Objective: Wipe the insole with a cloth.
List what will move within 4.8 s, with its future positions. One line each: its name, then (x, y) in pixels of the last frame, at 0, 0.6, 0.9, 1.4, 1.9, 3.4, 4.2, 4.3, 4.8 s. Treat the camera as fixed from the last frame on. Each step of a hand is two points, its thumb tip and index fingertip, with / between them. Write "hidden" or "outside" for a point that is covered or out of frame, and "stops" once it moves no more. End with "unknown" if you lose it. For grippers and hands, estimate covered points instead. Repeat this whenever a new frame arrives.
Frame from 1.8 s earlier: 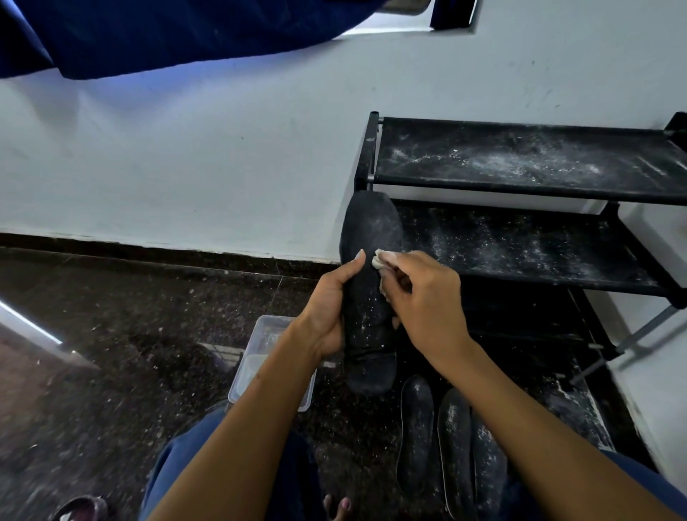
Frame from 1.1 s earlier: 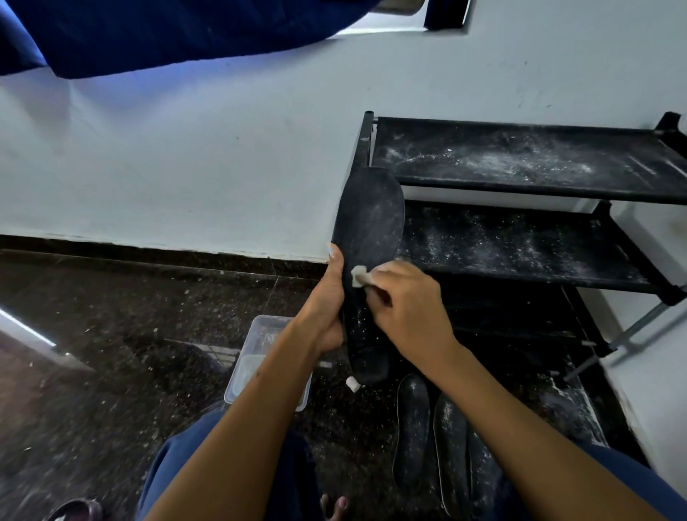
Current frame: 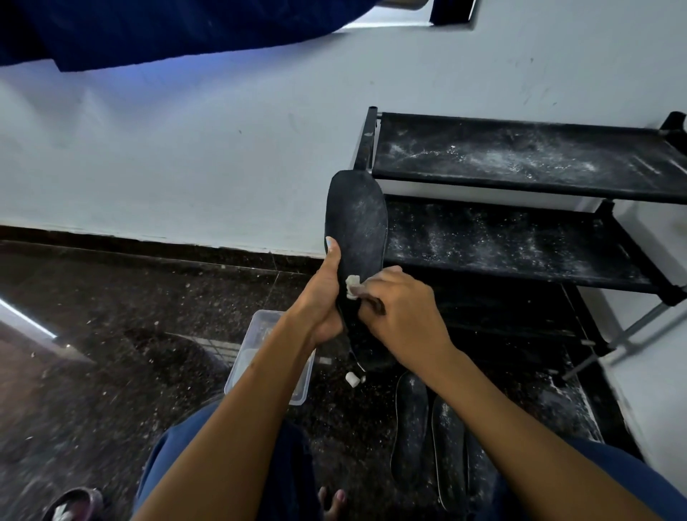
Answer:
black insole: (361, 266) (357, 267) (361, 278) (359, 271) (360, 273) (356, 259) (356, 256) (357, 255) (347, 236)
small white cloth: (353, 286) (345, 313) (358, 267) (344, 290) (365, 267) (346, 291) (348, 311) (354, 298) (348, 329)
left hand: (334, 236)/(391, 267) (326, 239)/(383, 261) (330, 235)/(391, 267) (317, 234)/(389, 257) (346, 241)/(394, 270) (321, 235)/(382, 255) (350, 257)/(377, 261) (352, 257)/(380, 263) (352, 257)/(373, 256)
right hand: (363, 306)/(353, 295) (353, 316)/(349, 313) (371, 284)/(360, 269) (350, 304)/(343, 301) (374, 273)/(369, 260) (354, 309)/(342, 298) (358, 321)/(349, 317) (363, 307)/(356, 303) (354, 338)/(348, 336)

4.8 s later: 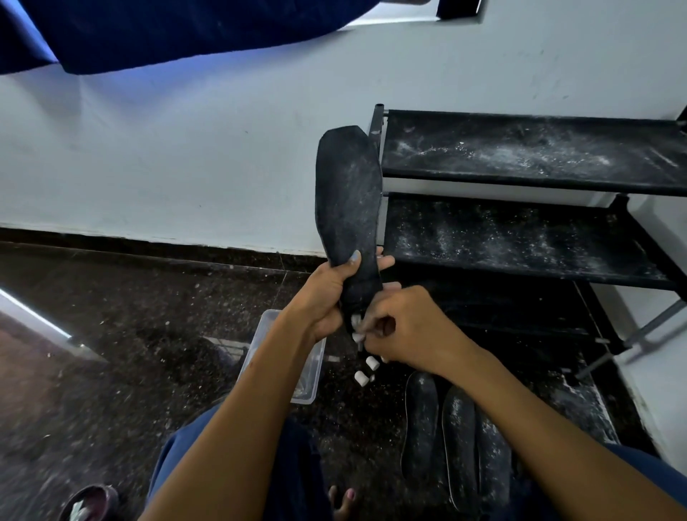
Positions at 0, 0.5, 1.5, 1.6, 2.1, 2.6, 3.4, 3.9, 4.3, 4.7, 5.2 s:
black insole: (355, 234) (360, 239) (351, 229) (346, 228) (341, 228) (338, 225) (348, 229) (354, 230) (366, 232) (358, 236) (359, 241)
small white cloth: (357, 328) (359, 317) (366, 296) (353, 320) (358, 313) (377, 295) (375, 291) (366, 292) (375, 272) (354, 334) (353, 328)
left hand: (361, 255)/(382, 254) (365, 256)/(387, 257) (359, 250)/(381, 252) (354, 249)/(376, 251) (350, 247)/(372, 250) (348, 246)/(369, 251) (358, 251)/(383, 256) (362, 256)/(384, 262) (371, 250)/(401, 269) (348, 241)/(389, 262) (347, 244)/(383, 260)
right hand: (364, 337)/(358, 335) (365, 330)/(358, 328) (375, 309)/(367, 303) (361, 332)/(355, 328) (363, 321)/(362, 317) (380, 306)/(380, 301) (378, 302)/(377, 300) (375, 305)/(368, 300) (383, 287)/(373, 276) (358, 341)/(358, 339) (356, 337)/(359, 333)

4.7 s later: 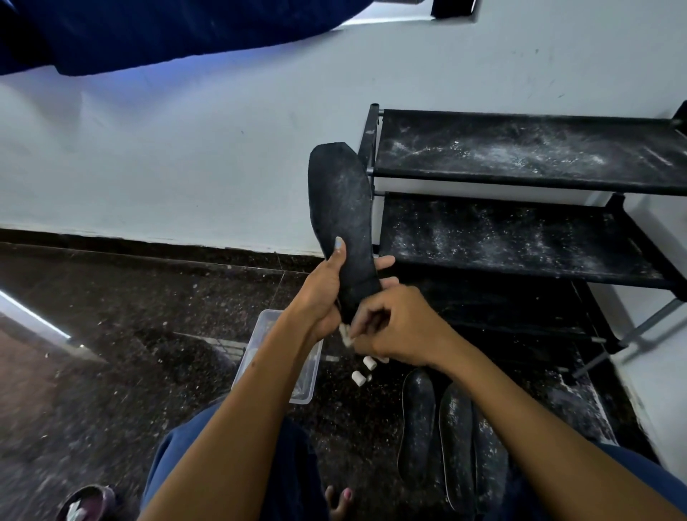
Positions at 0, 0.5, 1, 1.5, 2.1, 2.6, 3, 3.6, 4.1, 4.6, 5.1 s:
black insole: (351, 236) (352, 241) (366, 272) (369, 292) (378, 297) (384, 324) (382, 324) (388, 330) (391, 331) (393, 334) (387, 342)
small white cloth: (346, 334) (345, 328) (360, 296) (375, 276) (378, 260) (391, 255) (380, 265) (404, 237) (395, 249) (417, 232) (392, 245)
left hand: (341, 241)/(382, 262) (340, 244)/(377, 260) (360, 246)/(391, 265) (366, 291)/(382, 272) (365, 301)/(388, 285) (375, 308)/(400, 283) (372, 308)/(396, 275) (387, 317)/(415, 278) (385, 318)/(413, 273) (391, 327)/(423, 276) (386, 326)/(412, 254)
right hand: (350, 341)/(349, 340) (348, 337)/(351, 333) (369, 306)/(360, 300) (385, 287)/(377, 280) (386, 271)/(380, 264) (398, 266)/(391, 256) (385, 276)/(380, 269) (411, 251)/(404, 241) (402, 263)/(395, 253) (423, 244)/(417, 234) (400, 255)/(391, 240)

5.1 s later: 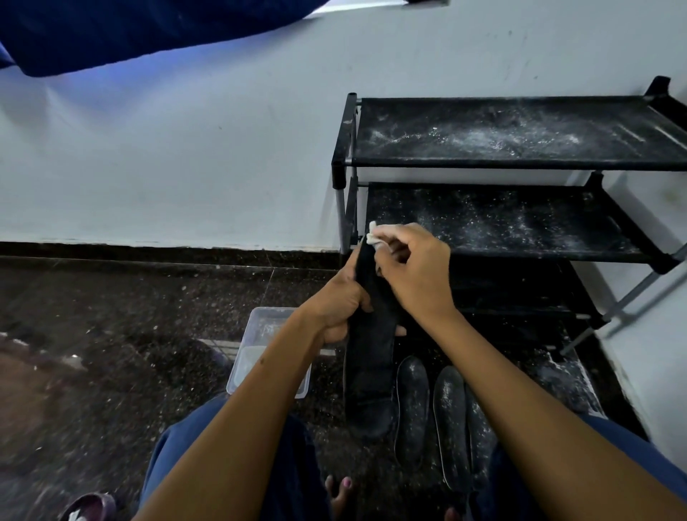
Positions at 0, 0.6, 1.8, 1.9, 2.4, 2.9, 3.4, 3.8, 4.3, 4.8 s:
black insole: (372, 331) (369, 337) (365, 315) (364, 312) (361, 314) (358, 307) (371, 302) (371, 298) (377, 290) (362, 277)
small white cloth: (372, 234) (374, 233) (375, 247) (358, 259) (348, 275) (349, 270) (378, 248) (375, 248) (382, 246) (364, 255)
left hand: (371, 315)/(394, 242) (369, 315)/(398, 246) (350, 245)/(380, 258) (346, 243)/(376, 262) (343, 243)/(371, 265) (337, 243)/(368, 257) (345, 244)/(377, 253) (345, 241)/(379, 251) (357, 238)/(390, 249) (351, 233)/(389, 257)
right hand: (381, 244)/(371, 230) (385, 243)/(373, 230) (383, 253)/(376, 248) (366, 269)/(358, 261) (359, 284)/(354, 279) (355, 277)/(354, 277) (383, 254)/(383, 257) (382, 257)/(380, 257) (390, 256)/(382, 247) (370, 265)/(365, 258)

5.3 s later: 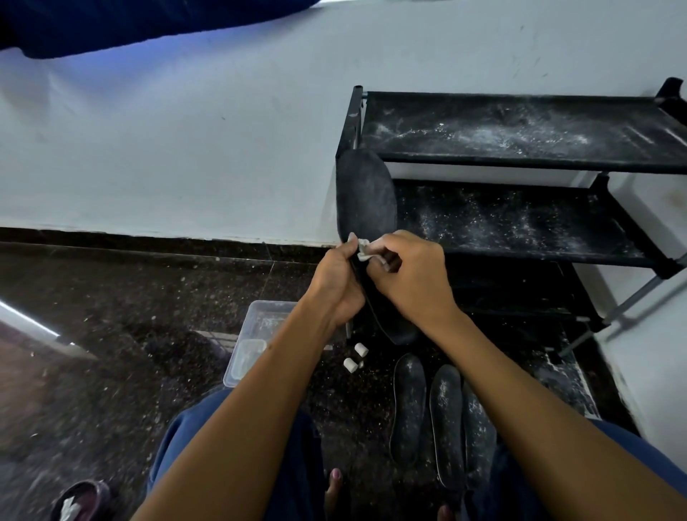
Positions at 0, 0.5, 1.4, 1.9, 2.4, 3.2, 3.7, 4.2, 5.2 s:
black insole: (369, 234) (368, 233) (367, 239) (367, 231) (369, 213) (354, 215) (351, 215) (345, 215) (338, 213)
small white cloth: (364, 249) (368, 249) (368, 262) (362, 268) (369, 261) (367, 263) (368, 270) (365, 276) (363, 279)
left hand: (360, 235)/(391, 246) (358, 233)/(387, 244) (354, 237)/(375, 243) (360, 235)/(377, 247) (364, 239)/(379, 248) (359, 240)/(376, 237) (352, 240)/(364, 238) (347, 236)/(361, 233) (341, 234)/(355, 229)
right hand: (374, 261)/(366, 250) (376, 259)/(368, 249) (374, 273)/(367, 267) (368, 277)/(363, 272) (376, 271)/(366, 261) (373, 273)/(368, 265) (374, 280)/(369, 276) (367, 283)/(365, 280) (365, 285)/(365, 282)

